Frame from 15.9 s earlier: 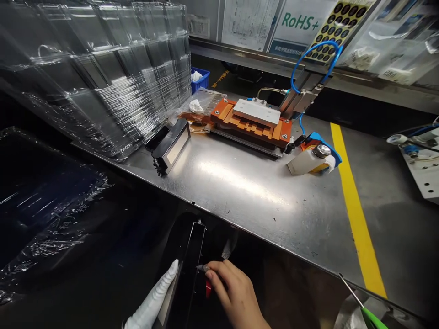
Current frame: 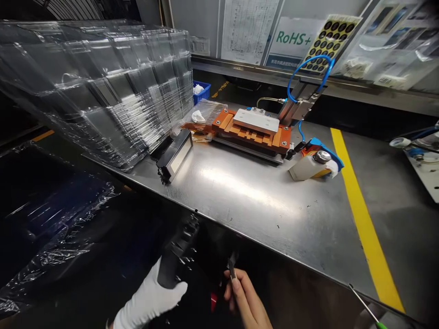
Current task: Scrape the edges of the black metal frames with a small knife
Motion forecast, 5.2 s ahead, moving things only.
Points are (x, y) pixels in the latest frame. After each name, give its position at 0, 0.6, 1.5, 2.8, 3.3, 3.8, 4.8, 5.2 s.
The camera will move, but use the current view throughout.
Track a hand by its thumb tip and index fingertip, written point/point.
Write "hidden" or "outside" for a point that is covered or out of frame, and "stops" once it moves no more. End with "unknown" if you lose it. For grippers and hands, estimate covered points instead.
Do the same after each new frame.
black metal frame with window: (178, 251) (193, 294) (196, 287) (196, 278) (194, 273) (169, 268) stops
small metal knife: (232, 269) (234, 269) (228, 266) (229, 295) (233, 295) (221, 304) (239, 275) (237, 274)
left hand: (181, 277)/(177, 249) (187, 296)/(183, 273) (188, 292)/(191, 261) (188, 286)/(189, 255) (183, 277)/(190, 250) (163, 263)/(195, 245) (168, 262)/(199, 250) (166, 270)/(203, 259)
right hand: (234, 276)/(222, 275) (226, 282)/(227, 278) (237, 269)/(225, 279) (231, 301)/(227, 312) (225, 296)/(230, 304) (215, 281)/(207, 294) (233, 276)/(226, 260) (234, 277)/(226, 263)

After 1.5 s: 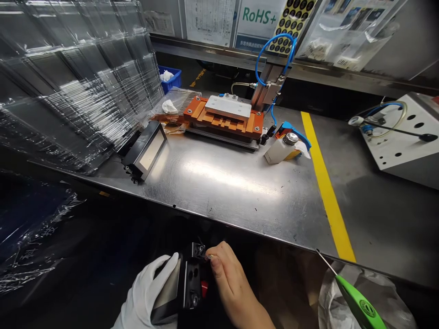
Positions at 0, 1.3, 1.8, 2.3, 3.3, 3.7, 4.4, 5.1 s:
black metal frame with window: (177, 283) (176, 275) (174, 270) (148, 271) (152, 269) (151, 270) (155, 267) (163, 264)
small metal knife: (206, 257) (208, 285) (213, 283) (204, 293) (221, 262) (219, 262) (214, 292) (219, 287)
left hand: (169, 290)/(169, 260) (169, 284)/(167, 254) (163, 276)/(168, 248) (142, 266)/(176, 242) (148, 264)/(181, 246) (147, 273)/(185, 254) (149, 269)/(185, 247) (154, 273)/(179, 240)
right hand: (213, 258)/(204, 270) (209, 290)/(207, 301) (203, 287)/(211, 293) (196, 274)/(191, 287) (216, 265)/(208, 251) (216, 266)/(208, 253) (209, 277)/(204, 293) (215, 275)/(207, 287)

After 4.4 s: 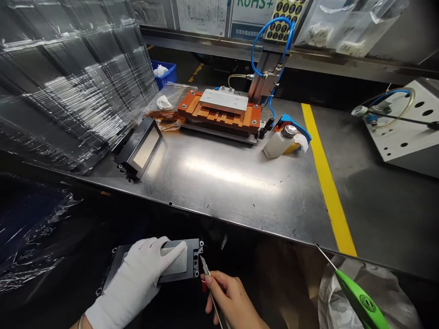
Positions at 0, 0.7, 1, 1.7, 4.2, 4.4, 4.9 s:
black metal frame with window: (152, 265) (160, 262) (139, 268) (163, 275) (162, 278) (164, 278) (164, 268)
small metal knife: (211, 288) (216, 284) (198, 299) (200, 287) (196, 263) (198, 264) (202, 274)
left hand: (147, 267)/(182, 244) (151, 271)/(175, 238) (99, 277)/(148, 262) (152, 281)/(162, 298) (153, 279)/(162, 266) (151, 267)/(168, 260) (155, 260)/(169, 256)
right hand: (205, 273)/(201, 289) (211, 272)/(204, 283) (202, 292)/(191, 295) (181, 328)/(199, 297) (182, 291)/(200, 267) (183, 291)/(203, 267) (197, 282)/(201, 284)

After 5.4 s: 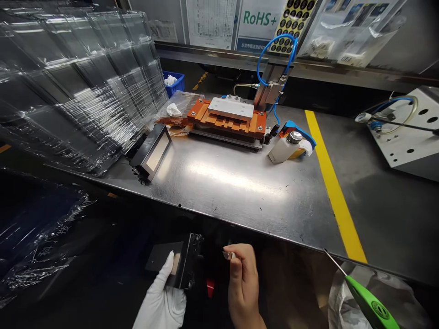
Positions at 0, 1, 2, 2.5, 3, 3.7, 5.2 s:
black metal frame with window: (171, 264) (163, 257) (115, 282) (116, 281) (117, 280) (134, 269) (151, 255)
small metal knife: (228, 255) (205, 285) (201, 286) (195, 283) (206, 269) (232, 261) (232, 263)
right hand: (232, 260)/(221, 256) (189, 288)/(208, 285) (198, 269)/(188, 282) (194, 267)/(185, 283) (204, 262)/(196, 275) (195, 274)/(210, 259) (195, 289)/(216, 276)

